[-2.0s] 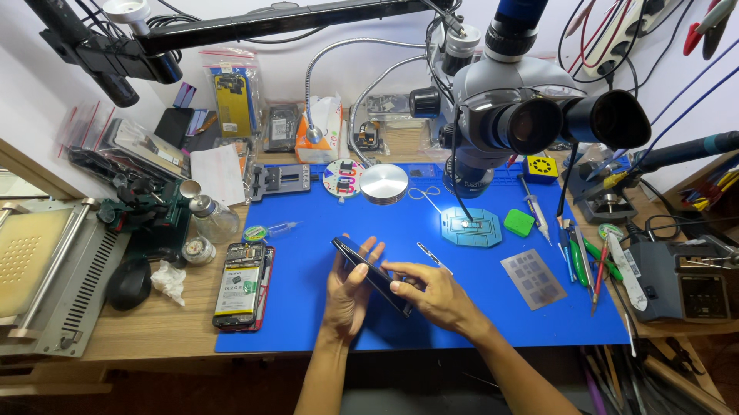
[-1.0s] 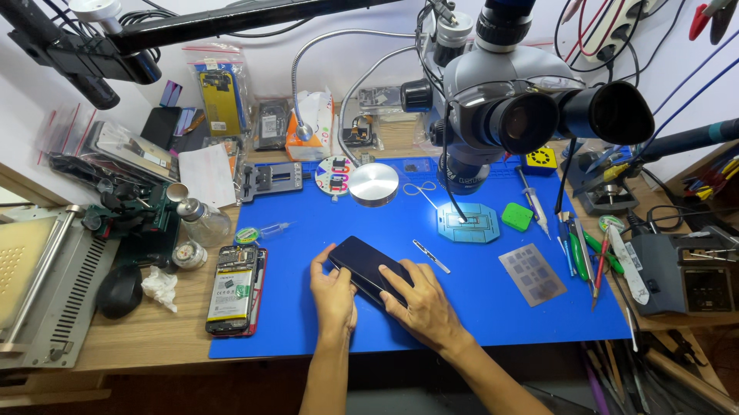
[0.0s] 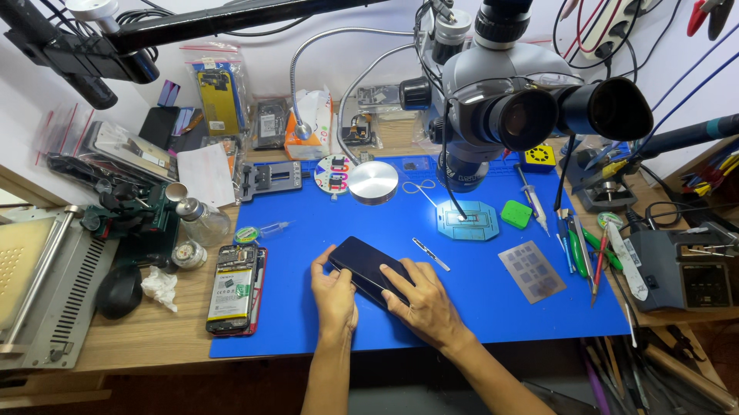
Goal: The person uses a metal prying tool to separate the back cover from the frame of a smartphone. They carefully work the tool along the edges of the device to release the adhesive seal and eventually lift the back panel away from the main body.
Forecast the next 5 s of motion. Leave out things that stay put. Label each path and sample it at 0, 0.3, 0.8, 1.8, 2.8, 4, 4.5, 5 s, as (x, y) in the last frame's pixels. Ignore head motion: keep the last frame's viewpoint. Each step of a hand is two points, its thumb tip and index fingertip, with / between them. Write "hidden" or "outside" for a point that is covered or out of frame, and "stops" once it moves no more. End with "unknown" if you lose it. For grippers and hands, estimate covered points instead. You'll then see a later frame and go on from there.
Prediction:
left hand: (352, 272)/(334, 253) (352, 271)/(333, 254) (346, 272)/(331, 259) (337, 275)/(329, 252) (389, 264)/(345, 230) (390, 289)/(354, 223) (390, 292)/(357, 226) (391, 302)/(361, 231)
right hand: (386, 300)/(384, 272) (387, 301)/(385, 272) (387, 302)/(385, 275) (390, 298)/(384, 272) (391, 292)/(377, 268) (406, 251)/(392, 241) (388, 247)/(382, 244) (395, 246)/(385, 237)

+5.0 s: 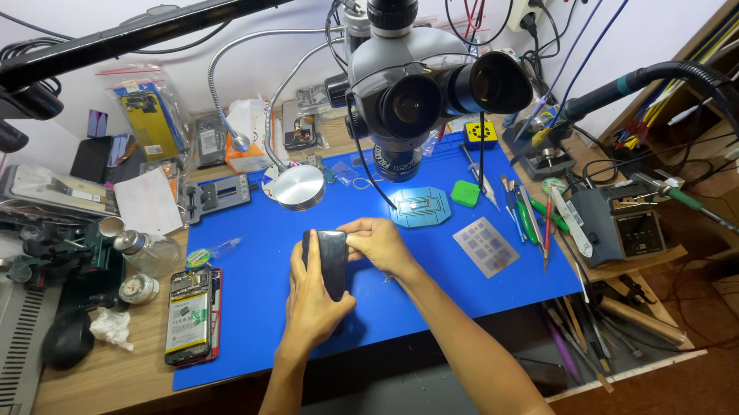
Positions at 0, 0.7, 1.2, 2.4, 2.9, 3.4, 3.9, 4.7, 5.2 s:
dark gray smartphone: (330, 274) (311, 276) (312, 286) (293, 279) (295, 281) (290, 281) (289, 279) (292, 286) (297, 289)
thin metal prying tool: (385, 247) (385, 247) (385, 247) (385, 247) (385, 247) (385, 247) (380, 250) (372, 274) (368, 296)
left hand: (350, 302)/(310, 237) (315, 289)/(315, 241) (301, 283)/(329, 251) (309, 293)/(282, 266) (318, 292)/(280, 269) (335, 290)/(275, 270) (317, 284)/(283, 273) (320, 288)/(292, 271) (329, 293)/(291, 281)
right hand: (348, 246)/(338, 239) (398, 244)/(393, 236) (396, 258)/(398, 253) (335, 300)/(327, 289) (332, 298)/(326, 290) (334, 298)/(329, 292) (395, 257)/(398, 254) (366, 285)/(372, 233) (365, 306)/(359, 298)

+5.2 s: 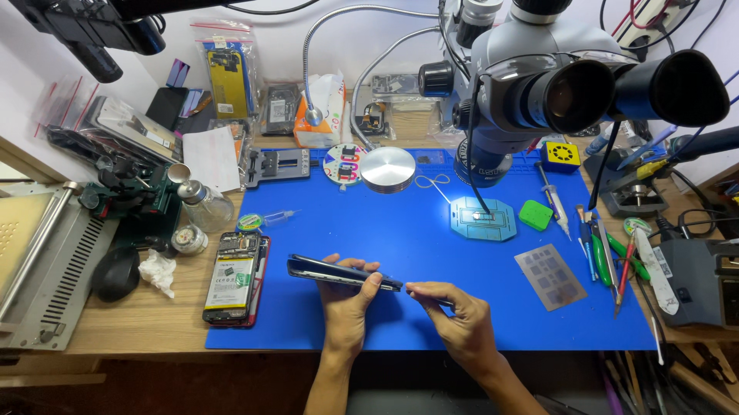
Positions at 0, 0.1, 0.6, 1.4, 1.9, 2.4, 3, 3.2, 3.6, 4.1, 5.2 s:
dark gray smartphone: (344, 274) (344, 276) (345, 286) (334, 284) (327, 288) (326, 285) (326, 290) (338, 287) (361, 290) (353, 275) (376, 264)
thin metal prying tool: (435, 299) (430, 297) (413, 291) (398, 284) (396, 283) (393, 277) (442, 259) (461, 250) stops
left hand: (376, 286)/(339, 265) (379, 287)/(341, 268) (385, 292)/(349, 274) (366, 287)/(336, 269) (362, 292)/(329, 277) (358, 286)/(329, 271) (362, 291)/(321, 264) (378, 297)/(331, 256) (400, 312)/(363, 256) (387, 293)/(361, 259) (382, 276)/(350, 237)
right hand: (417, 309)/(414, 298) (415, 310)/(413, 296) (412, 310)/(411, 299) (400, 300)/(397, 289) (391, 302)/(391, 289) (398, 293)/(387, 285) (452, 269)/(443, 253) (443, 270)/(442, 249) (409, 310)/(399, 265) (400, 292)/(393, 272) (385, 310)/(382, 260)

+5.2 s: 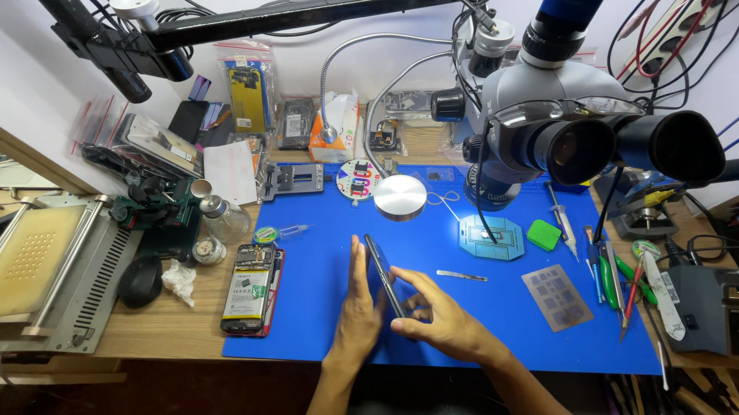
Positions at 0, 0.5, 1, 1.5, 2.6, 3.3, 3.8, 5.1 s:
dark gray smartphone: (386, 281) (392, 285) (400, 288) (396, 283) (379, 284) (369, 279) (373, 279) (367, 284)
left hand: (390, 293)/(361, 254) (408, 310)/(365, 245) (418, 307)/(364, 248) (429, 304)/(369, 247) (393, 293)/(361, 268) (372, 288)/(328, 248) (381, 291)/(335, 252) (391, 297)/(347, 262)
right hand: (393, 329)/(391, 277) (413, 334)/(397, 283) (413, 305)/(402, 280) (399, 275)/(384, 258) (387, 316)/(383, 281) (402, 321)/(391, 288) (399, 309)/(390, 285) (401, 300)/(392, 273)

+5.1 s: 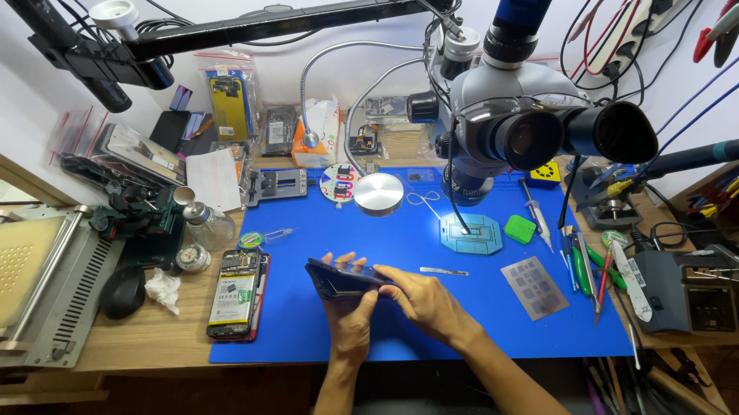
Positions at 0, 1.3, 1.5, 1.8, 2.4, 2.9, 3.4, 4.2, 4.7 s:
dark gray smartphone: (352, 284) (368, 295) (367, 295) (368, 295) (368, 294) (371, 293) (372, 294) (352, 287) (340, 280)
left hand: (376, 295)/(332, 263) (402, 303)/(353, 282) (400, 302)/(353, 285) (402, 305)/(350, 285) (401, 305)/(353, 282) (402, 304)/(353, 281) (403, 305)/(355, 281) (377, 299)/(335, 277) (344, 291)/(317, 267)
right hand: (386, 297)/(377, 272) (396, 291)/(383, 280) (398, 291)/(384, 281) (402, 292)/(385, 279) (416, 297)/(385, 276) (417, 300)/(383, 277) (415, 298)/(382, 283) (396, 283)/(394, 269) (418, 275)/(405, 268)

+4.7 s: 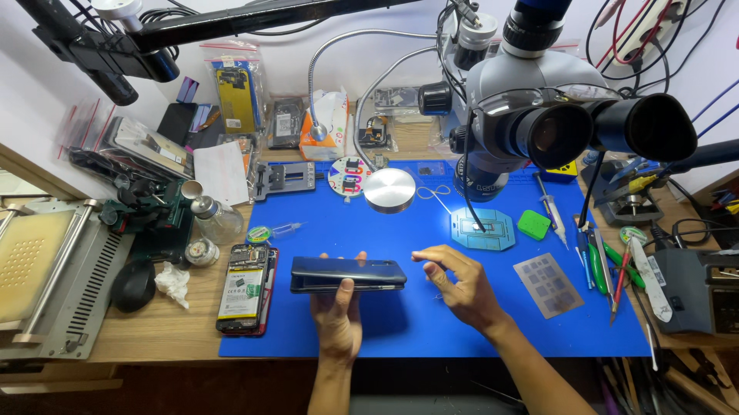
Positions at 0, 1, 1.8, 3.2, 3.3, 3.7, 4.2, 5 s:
dark gray smartphone: (348, 276) (348, 267) (358, 263) (373, 269) (374, 270) (369, 277) (367, 276) (379, 279)
left hand: (352, 287)/(325, 262) (313, 279)/(373, 254) (319, 270)/(367, 240) (392, 305)/(357, 255) (394, 305)/(357, 256) (404, 303)/(330, 248) (397, 321)/(334, 257) (397, 328)/(349, 260)
right hand: (427, 272)/(414, 264) (372, 327)/(386, 277) (400, 288)/(388, 279) (398, 320)/(387, 285) (401, 317)/(388, 284) (401, 299)/(386, 287) (393, 276)/(386, 260) (408, 265)/(400, 254)

